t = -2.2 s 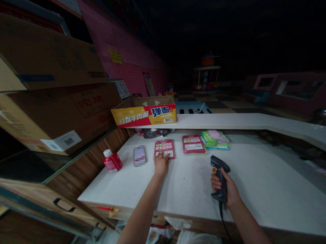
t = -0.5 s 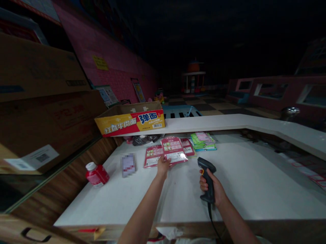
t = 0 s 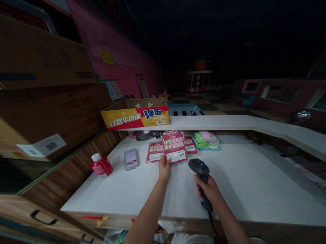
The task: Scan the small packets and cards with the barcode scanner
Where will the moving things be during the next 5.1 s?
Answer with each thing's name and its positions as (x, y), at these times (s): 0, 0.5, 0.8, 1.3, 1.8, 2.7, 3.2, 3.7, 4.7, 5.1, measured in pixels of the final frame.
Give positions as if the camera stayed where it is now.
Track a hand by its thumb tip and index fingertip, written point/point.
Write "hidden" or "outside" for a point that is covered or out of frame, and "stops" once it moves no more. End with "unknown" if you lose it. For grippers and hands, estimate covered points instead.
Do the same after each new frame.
black barcode scanner: (202, 178) (202, 177) (208, 175) (216, 173) (217, 173) (217, 173) (216, 172) (216, 173) (203, 176) (202, 176)
red card packet with white label: (174, 146) (175, 147) (174, 147) (170, 149) (158, 151) stops
red card packet with white label: (190, 145) (190, 145) (190, 145) (190, 145) (190, 145) (190, 145) (190, 145) (184, 146) (173, 147) (172, 147)
left hand: (171, 156)/(170, 155) (171, 157)/(170, 156) (171, 157)/(170, 156) (166, 158)/(164, 154) (150, 156)/(148, 153) (167, 156)/(168, 152) (182, 151)/(175, 149) unknown
right hand: (193, 174)/(197, 180) (193, 174)/(198, 180) (200, 170)/(201, 173) (214, 168)/(210, 169) (215, 167)/(211, 169) (215, 168)/(211, 169) (214, 166)/(210, 168) (215, 166)/(210, 168) (193, 173)/(198, 180) (193, 173)/(198, 181)

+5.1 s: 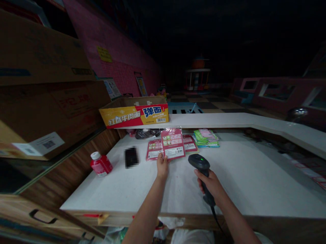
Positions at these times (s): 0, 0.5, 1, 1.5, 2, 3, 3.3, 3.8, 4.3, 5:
black barcode scanner: (202, 173) (211, 172) (216, 172) (217, 171) (216, 171) (216, 171) (216, 171) (216, 172) (200, 176) (207, 173)
red card packet with white label: (173, 144) (172, 145) (158, 146) stops
red card packet with white label: (188, 143) (188, 143) (188, 143) (188, 143) (188, 143) (188, 143) (187, 142) (179, 143) (174, 144) (175, 144)
left hand: (168, 154)/(167, 153) (167, 155)/(166, 154) (151, 151)/(152, 151) (147, 152)/(144, 150) (177, 146)/(173, 144) unknown
right hand: (194, 170)/(198, 178) (207, 165)/(205, 169) (214, 165)/(211, 168) (214, 165)/(211, 168) (215, 165)/(211, 168) (214, 165)/(211, 168) (214, 164)/(211, 168) (214, 165)/(210, 168) (191, 173)/(195, 179) (200, 167)/(201, 171)

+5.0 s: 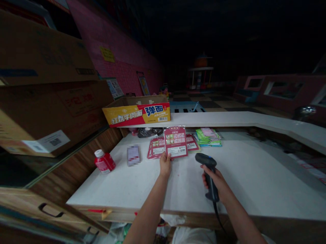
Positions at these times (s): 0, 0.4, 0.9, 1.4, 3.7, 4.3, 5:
black barcode scanner: (209, 172) (217, 171) (217, 170) (217, 171) (217, 170) (213, 172) (210, 173)
red card packet with white label: (176, 142) (173, 143) (162, 145) (159, 146) stops
red card packet with white label: (192, 142) (192, 142) (192, 142) (192, 142) (187, 141) (181, 143) (180, 142)
left hand: (171, 152)/(171, 153) (167, 152)/(166, 152) (152, 151)/(151, 150) (175, 154)/(169, 148) (184, 145)/(179, 147) (179, 154)/(176, 154) (178, 154)/(176, 154)
right hand: (201, 166)/(203, 170) (215, 165)/(210, 167) (216, 164)/(211, 166) (216, 165)/(212, 166) (216, 164)/(212, 165) (209, 166)/(207, 169) (202, 169)/(206, 177)

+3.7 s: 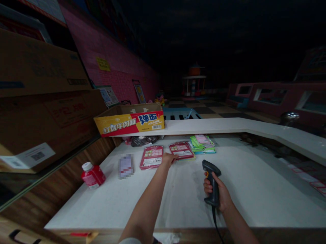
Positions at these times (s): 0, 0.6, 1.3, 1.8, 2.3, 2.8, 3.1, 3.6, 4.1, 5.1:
black barcode scanner: (212, 180) (209, 182) (205, 184) (215, 180) (215, 180) (215, 180) (215, 180) (215, 179) (214, 179) (205, 186)
red card packet with white label: (181, 150) (175, 152) (174, 151) (176, 153) (154, 153) (153, 157) stops
red card packet with white label: hidden (181, 154) (181, 154) (181, 154) (181, 154) (181, 154) (181, 154) (181, 154) (185, 148) (173, 153)
left hand: (180, 153)/(174, 156) (174, 164)/(171, 163) (173, 164)/(171, 164) (174, 164)/(172, 165) (147, 160)/(147, 158) (160, 167)/(161, 160) (160, 168)/(164, 163) (172, 158)/(172, 153) (180, 155)/(174, 154) (171, 163)/(170, 159)
right hand: (211, 173)/(207, 175) (204, 176)/(202, 179) (197, 180)/(202, 188) (212, 174)/(209, 176) (213, 174)/(210, 176) (213, 175)/(210, 177) (213, 174)/(210, 176) (213, 172)/(209, 175) (212, 172)/(208, 174) (196, 182)/(201, 190)

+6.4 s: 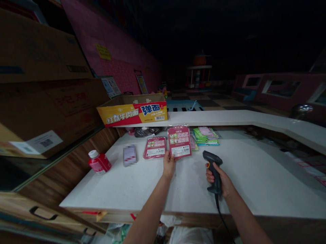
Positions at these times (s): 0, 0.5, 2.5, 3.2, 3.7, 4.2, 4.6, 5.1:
black barcode scanner: (213, 169) (215, 169) (214, 167) (215, 169) (215, 168) (215, 168) (215, 169) (203, 176)
red card packet with white label: (179, 142) (155, 145) stops
light pink sticker packet: hidden (188, 142) (187, 141) (186, 143) (186, 143) (187, 143) (179, 141) (178, 142)
left hand: (175, 153)/(173, 151) (144, 151)/(144, 148) (184, 147)/(179, 146) (182, 148)/(181, 150) (180, 149)/(178, 148) (184, 148)/(180, 148) (177, 152)/(173, 152) (176, 152)/(174, 152)
right hand: (212, 163)/(208, 166) (213, 163)/(210, 165) (212, 161)/(207, 163) (213, 162)/(208, 164) (213, 161)/(209, 164) (213, 161)/(209, 164) (212, 162)/(209, 165) (194, 176)/(198, 179)

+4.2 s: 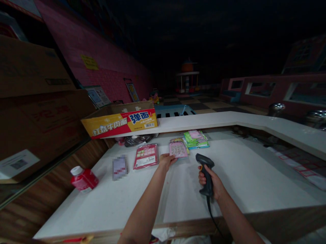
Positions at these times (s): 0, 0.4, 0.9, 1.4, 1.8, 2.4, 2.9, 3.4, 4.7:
black barcode scanner: (206, 172) (206, 173) (194, 182) (195, 181) (203, 174) (206, 172) (206, 172) (205, 172) (200, 177)
light pink sticker packet: (178, 149) (170, 148) (168, 149) (168, 149) (169, 149) (148, 153) stops
light blue sticker packet: hidden (176, 152) (176, 152) (176, 152) (176, 152) (176, 152) (176, 152) (176, 152) (166, 150)
left hand: (176, 154)/(172, 154) (169, 159)/(165, 160) (168, 159)/(166, 159) (168, 160)/(166, 159) (167, 161)/(166, 160) (142, 161)/(141, 157) (152, 167)/(154, 161) (157, 164)/(160, 157) (169, 157)/(167, 159)
right hand: (203, 165)/(201, 168) (203, 166)/(200, 169) (185, 183)/(190, 185) (186, 179)/(191, 184) (201, 168)/(198, 170) (204, 168)/(202, 170) (204, 168)/(202, 169) (204, 167)/(201, 169) (195, 170)/(195, 173)

